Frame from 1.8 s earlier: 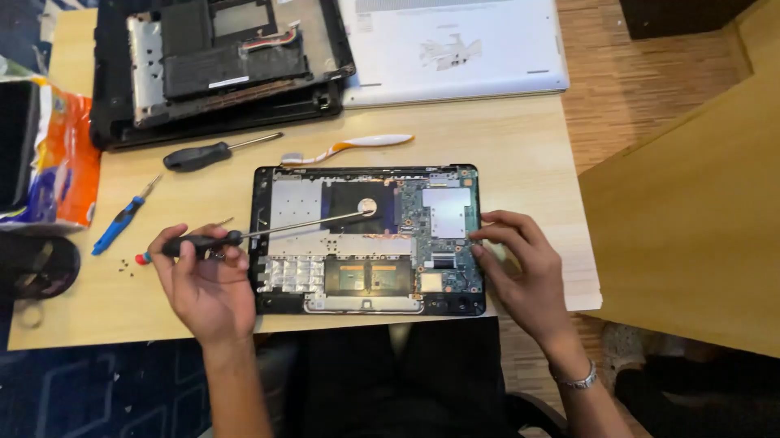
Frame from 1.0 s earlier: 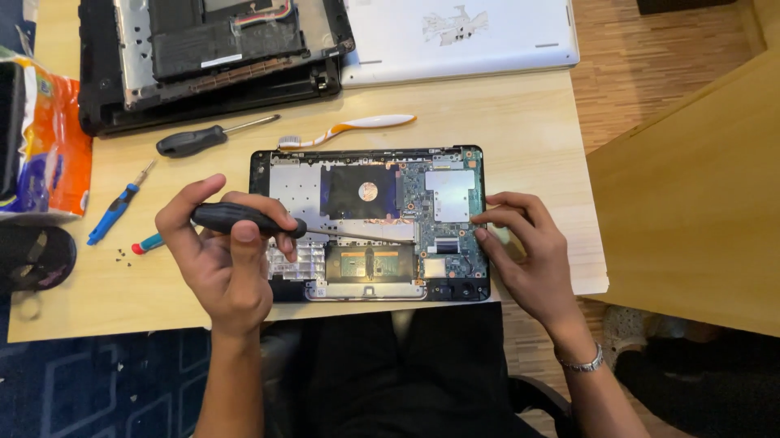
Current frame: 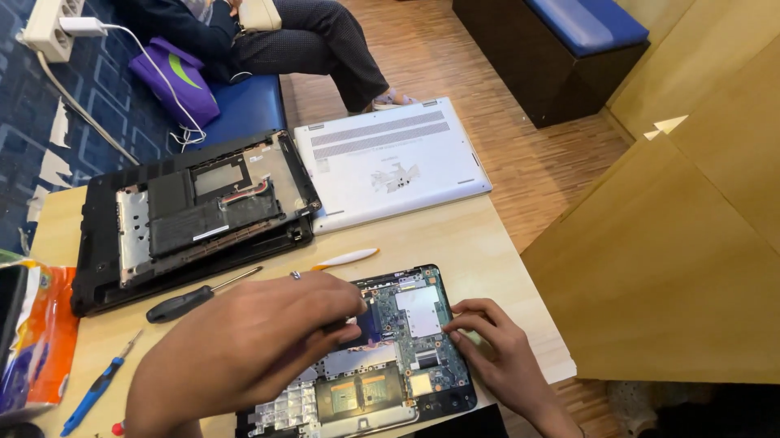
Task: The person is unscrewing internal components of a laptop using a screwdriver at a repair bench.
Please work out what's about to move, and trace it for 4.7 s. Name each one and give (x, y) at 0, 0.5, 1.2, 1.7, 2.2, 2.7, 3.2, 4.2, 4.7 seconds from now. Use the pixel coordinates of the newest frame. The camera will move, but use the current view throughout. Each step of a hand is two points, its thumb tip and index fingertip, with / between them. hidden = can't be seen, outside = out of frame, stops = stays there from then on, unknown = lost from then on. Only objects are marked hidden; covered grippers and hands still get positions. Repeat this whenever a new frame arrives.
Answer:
long black-handled screwdriver: (347, 316) (332, 310) (345, 255) (341, 245) (338, 245) (354, 248) (352, 234) (280, 181) (312, 183)
left hand: (346, 339)/(363, 313) (325, 321)/(347, 300) (353, 261)/(361, 234) (348, 238)/(347, 213) (345, 238)/(345, 214) (372, 248)/(377, 239) (366, 246)/(358, 199) (246, 173)/(225, 168) (288, 175)/(275, 173)
right hand: (453, 335)/(445, 332) (459, 338)/(450, 335) (455, 329)/(450, 322) (456, 326)/(450, 323) (453, 328)/(448, 323) (453, 325)/(448, 318) (372, 269)/(375, 274) (422, 203)/(416, 205) (429, 201)/(424, 202)

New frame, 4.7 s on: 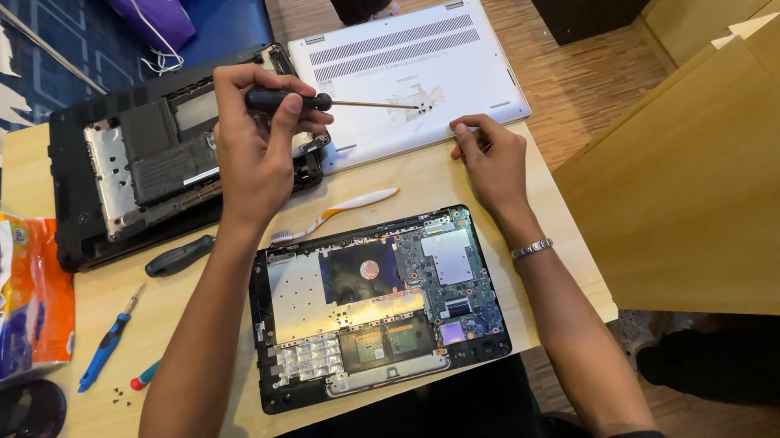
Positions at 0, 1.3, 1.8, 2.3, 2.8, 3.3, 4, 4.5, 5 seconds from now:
long black-handled screwdriver: (323, 102) (327, 106) (326, 105) (319, 102) (284, 100) (332, 176) (340, 198) (344, 201) (348, 205)
left hand: (292, 93)/(276, 89) (288, 88)/(264, 86) (286, 87)/(261, 85) (278, 86)/(253, 84) (240, 84)/(214, 81) (293, 148)/(274, 130) (275, 172)/(253, 135) (276, 175)/(250, 136) (282, 179)/(256, 142)
right hand: (458, 126)/(450, 129) (434, 136)/(434, 125) (435, 134)/(433, 132) (436, 136)/(432, 135) (437, 111)/(436, 104) (476, 205)/(463, 194) (488, 272)/(487, 256) (491, 276)/(488, 263) (488, 276)/(486, 263)

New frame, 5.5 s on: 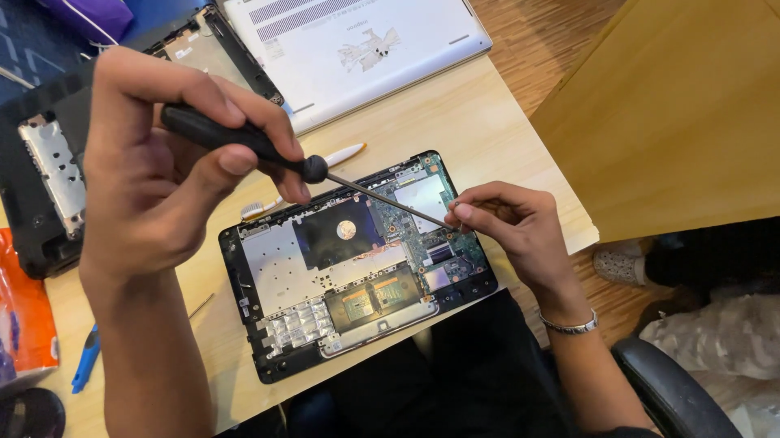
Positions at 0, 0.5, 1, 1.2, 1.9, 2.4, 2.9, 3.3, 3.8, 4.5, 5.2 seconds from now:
long black-handled screwdriver: (313, 169) (324, 153) (331, 154) (355, 160) (465, 248) (478, 249) (491, 250) (502, 250) (496, 254) (487, 255) (493, 258)
left hand: (246, 147)/(207, 115) (257, 135)/(224, 105) (268, 137)/(237, 104) (306, 152)/(286, 115) (460, 271)/(461, 218) (487, 270)/(497, 245) (496, 268)/(506, 243) (497, 268)/(494, 243) (487, 267)/(490, 245) (482, 277)/(472, 251) (491, 279)/(485, 260)
right hand: (458, 214)/(454, 205) (461, 220)/(457, 214) (463, 225)/(459, 216) (467, 225)/(460, 216) (483, 264)/(478, 254) (482, 266)/(477, 256) (499, 264)/(481, 258) (492, 271)/(485, 261) (489, 271)/(487, 262) (482, 275)/(483, 260) (484, 275)/(484, 269)

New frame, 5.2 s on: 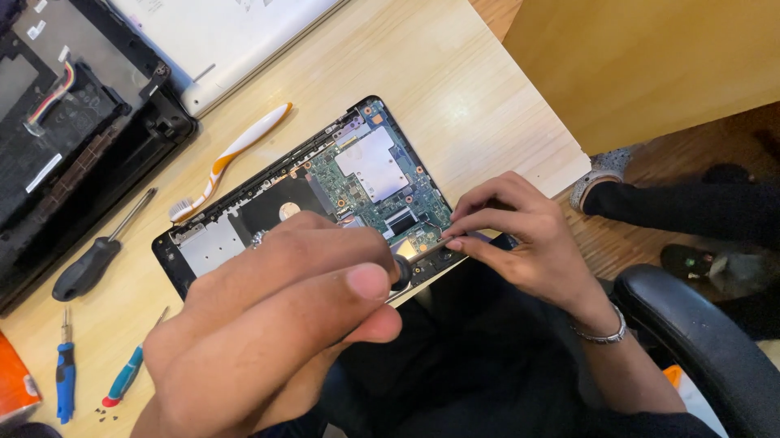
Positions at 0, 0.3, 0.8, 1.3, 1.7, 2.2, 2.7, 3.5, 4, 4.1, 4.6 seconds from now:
long black-handled screwdriver: (397, 270) (415, 277) (418, 261) (424, 274) (453, 225) (477, 192) (518, 232) (419, 241) (383, 277) (399, 296) (359, 252)
left hand: (401, 299)/(381, 279) (396, 297)/(383, 278) (398, 303)/(399, 272) (403, 277)/(456, 209) (467, 241)/(502, 150) (483, 199)/(503, 125) (554, 351)/(547, 248) (360, 240)/(356, 242) (399, 297)/(359, 279) (380, 281)/(411, 270) (337, 251)/(310, 242)
right hand: (448, 241)/(448, 234) (447, 243)/(444, 231) (458, 241)/(451, 219) (448, 251)/(443, 231) (445, 234)/(448, 229) (432, 221)/(457, 221) (475, 229)/(468, 229) (424, 249)/(432, 232) (446, 258)/(419, 252) (427, 262)/(414, 249) (438, 250)/(419, 239)

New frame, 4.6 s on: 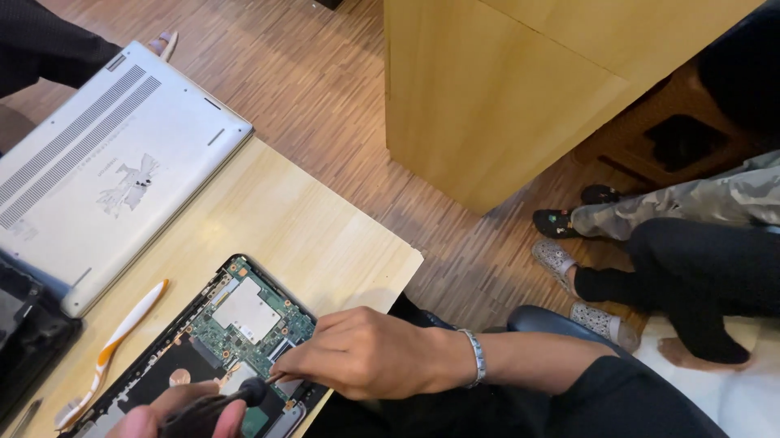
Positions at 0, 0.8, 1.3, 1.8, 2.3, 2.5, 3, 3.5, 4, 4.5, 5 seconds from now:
long black-handled screwdriver: (251, 392) (258, 409) (265, 428) (259, 437) outside outside outside outside outside outside (31, 363)
right hand: (295, 375)/(279, 370) (298, 368)/(262, 353) (326, 376)/(307, 365) (341, 346)/(349, 353) (318, 333)/(311, 326) (309, 345)/(294, 333) (317, 323)/(287, 313) (316, 344)/(290, 328) (315, 339)/(292, 326) (314, 337)/(294, 326) (308, 287)/(298, 281)

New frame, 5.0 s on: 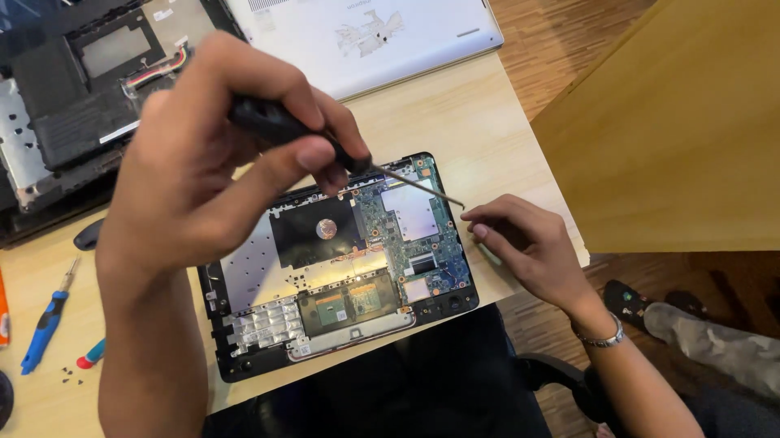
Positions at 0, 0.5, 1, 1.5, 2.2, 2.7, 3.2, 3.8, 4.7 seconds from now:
long black-handled screwdriver: (358, 162) (373, 206) (363, 211) stops
left hand: (322, 140)/(298, 118) (343, 206)/(343, 186) (334, 214)/(336, 191) (340, 213)/(339, 189) (342, 219)/(344, 196) (340, 219)/(342, 193) (342, 213)/(345, 187) (345, 213)/(346, 192) (342, 214)/(348, 195)
right hand: (475, 231)/(466, 220) (470, 236)/(462, 224) (464, 252)/(453, 244) (449, 269)/(433, 246) (457, 264)/(445, 249) (456, 267)/(443, 253) (456, 268)/(442, 254) (457, 264)/(445, 253) (455, 261)/(437, 246)

